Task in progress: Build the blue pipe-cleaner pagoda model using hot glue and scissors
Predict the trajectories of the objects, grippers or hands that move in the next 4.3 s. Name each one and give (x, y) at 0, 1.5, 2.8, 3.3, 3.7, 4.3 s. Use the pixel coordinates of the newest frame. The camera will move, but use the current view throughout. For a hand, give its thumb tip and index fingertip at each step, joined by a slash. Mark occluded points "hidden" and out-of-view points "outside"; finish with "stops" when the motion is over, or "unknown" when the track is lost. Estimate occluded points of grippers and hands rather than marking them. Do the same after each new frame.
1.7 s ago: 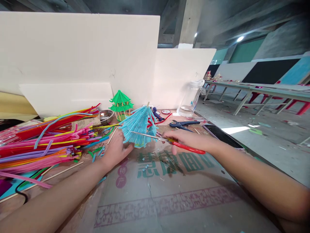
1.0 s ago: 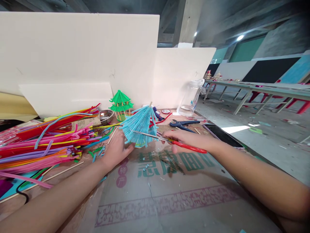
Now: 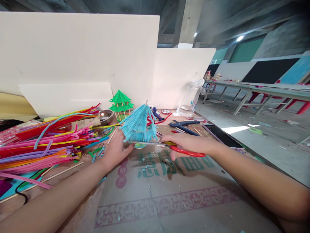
blue pipe-cleaner pagoda: (140, 126) (141, 128) (141, 130) (141, 130) (134, 124) (133, 122)
scissors with red and yellow handles: (166, 146) (170, 141) (167, 144) (167, 145) (169, 148) (170, 140)
left hand: (133, 142)/(132, 134) (137, 146)/(134, 143) (136, 149)/(132, 152) (135, 149)/(130, 153) (136, 143)/(132, 142) (133, 138)/(128, 133)
right hand: (169, 156)/(164, 151) (172, 151)/(166, 147) (170, 151)/(163, 151) (170, 154)/(162, 150) (171, 158)/(169, 156) (172, 149)/(170, 145)

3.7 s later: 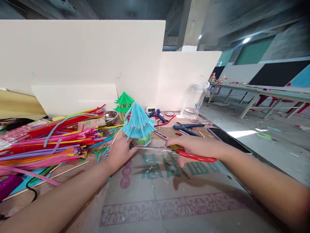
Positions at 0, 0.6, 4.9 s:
blue pipe-cleaner pagoda: (139, 125) (138, 123) (144, 129)
scissors with red and yellow handles: (173, 150) (175, 142) hidden
left hand: (140, 144)/(136, 143) (137, 139)/(132, 134) (137, 145)/(136, 138)
right hand: (176, 161)/(173, 158) (177, 151)/(175, 148) unknown

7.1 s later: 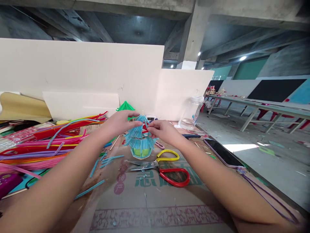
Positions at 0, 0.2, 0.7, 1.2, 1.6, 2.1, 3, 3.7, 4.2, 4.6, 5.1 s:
blue pipe-cleaner pagoda: (141, 137) (141, 137) (140, 136) (140, 136) (140, 136) (140, 136) hidden (138, 137) (138, 138) (135, 139) (135, 139)
short blue pipe-cleaner piece: (90, 190) (90, 190) (90, 190) (90, 190) (90, 190) (110, 161) (143, 128) (143, 128) (142, 130) stops
right hand: (148, 129)/(147, 133) (149, 129)/(150, 130) (155, 129)/(159, 135) (161, 138)/(164, 143) (162, 141)/(164, 145) (164, 132)/(165, 138) (141, 137)/(143, 142) (143, 138)/(145, 144) (142, 138)/(144, 143) (139, 141)/(138, 147) (139, 142)/(140, 147)

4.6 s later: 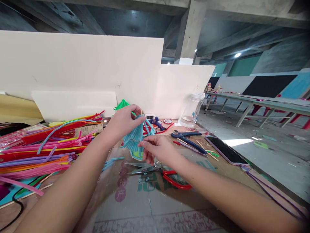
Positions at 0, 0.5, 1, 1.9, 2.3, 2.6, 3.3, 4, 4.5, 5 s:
left hand: (144, 117)/(141, 117) (145, 117)/(141, 117) (145, 117)/(141, 117) (148, 118)/(141, 118) (144, 117)/(141, 117) (144, 118)/(140, 117) (143, 117)/(139, 117) (146, 123)/(142, 118) (145, 122)/(142, 117) (140, 119)/(139, 117)
right hand: (141, 142)/(139, 149) (140, 143)/(142, 149) (142, 139)/(141, 147) (144, 145)/(146, 150) (142, 143)/(143, 149) (142, 144)/(143, 150) (143, 140)/(146, 148) (147, 145)/(150, 150) (146, 143)/(149, 149) (145, 146)/(148, 150)

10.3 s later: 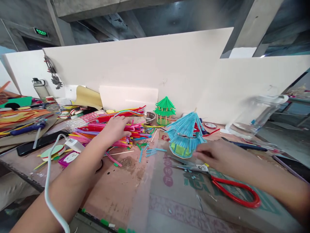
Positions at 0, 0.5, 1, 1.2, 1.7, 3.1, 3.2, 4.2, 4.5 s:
bunch of colorful pipe cleaners: (111, 135) (112, 130) (111, 130) (106, 125) (109, 128) (127, 132) (128, 133) (129, 137) (129, 137)
long blue pipe cleaner: hidden hidden hidden hidden hidden hidden hidden (159, 123) (195, 132)
left hand: (131, 133)/(132, 124) (124, 121)/(118, 127) (122, 120)/(118, 124) (108, 110)/(108, 113) (116, 113)/(116, 116) (139, 124)/(142, 122) (141, 126)/(145, 123) (146, 129)/(150, 125) (148, 131)/(149, 131)
right hand: (194, 155)/(204, 163) (145, 145)/(144, 146) (133, 143)/(134, 138) (126, 156)/(127, 144) (128, 144)/(125, 142) (149, 128)/(147, 125) (149, 129)/(147, 129) (180, 112)/(175, 112) (176, 132)/(173, 131)

